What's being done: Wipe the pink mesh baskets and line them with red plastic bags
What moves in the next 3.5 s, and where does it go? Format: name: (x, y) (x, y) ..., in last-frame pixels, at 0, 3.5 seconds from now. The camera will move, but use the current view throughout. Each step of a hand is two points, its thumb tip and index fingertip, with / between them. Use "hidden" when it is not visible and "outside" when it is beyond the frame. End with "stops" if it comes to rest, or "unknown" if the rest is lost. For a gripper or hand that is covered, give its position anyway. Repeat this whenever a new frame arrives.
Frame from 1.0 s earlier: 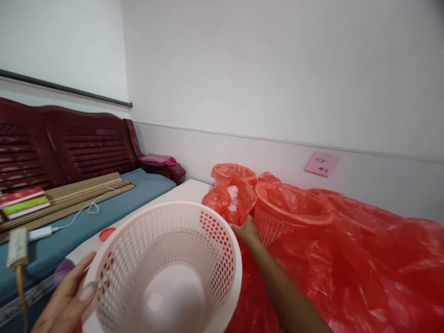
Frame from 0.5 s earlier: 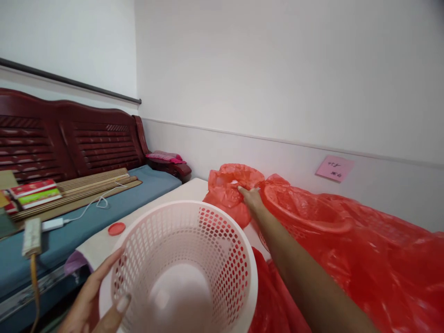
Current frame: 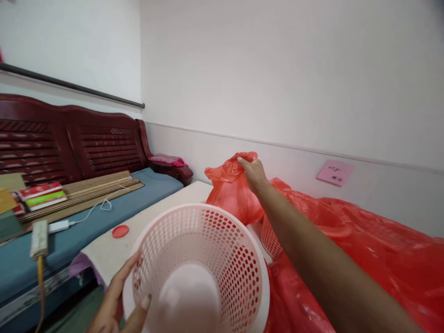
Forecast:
pink mesh basket: (196, 276) outside
red plastic bag: (234, 190) (210, 279)
left hand: (145, 284)/(136, 255) (187, 295)/(196, 271)
right hand: (237, 158)/(239, 162) (217, 276)/(213, 278)

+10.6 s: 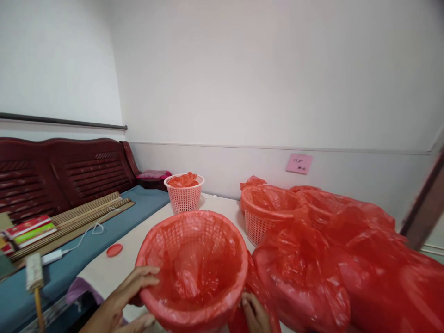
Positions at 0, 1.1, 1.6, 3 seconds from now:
pink mesh basket: (194, 277) (192, 297) (196, 308) (194, 287)
red plastic bag: (194, 264) (192, 263) (197, 259) (191, 253)
left hand: (151, 310)/(159, 284) (143, 278)/(137, 281) (153, 251)/(148, 254) unknown
right hand: (242, 291)/(239, 294) (246, 256)/(248, 261) (235, 237)/(239, 245) (221, 250)/(215, 251)

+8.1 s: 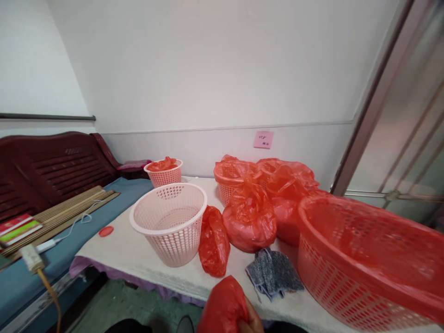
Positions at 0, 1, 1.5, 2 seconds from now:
pink mesh basket: (171, 225) (171, 225) (159, 228) (166, 225)

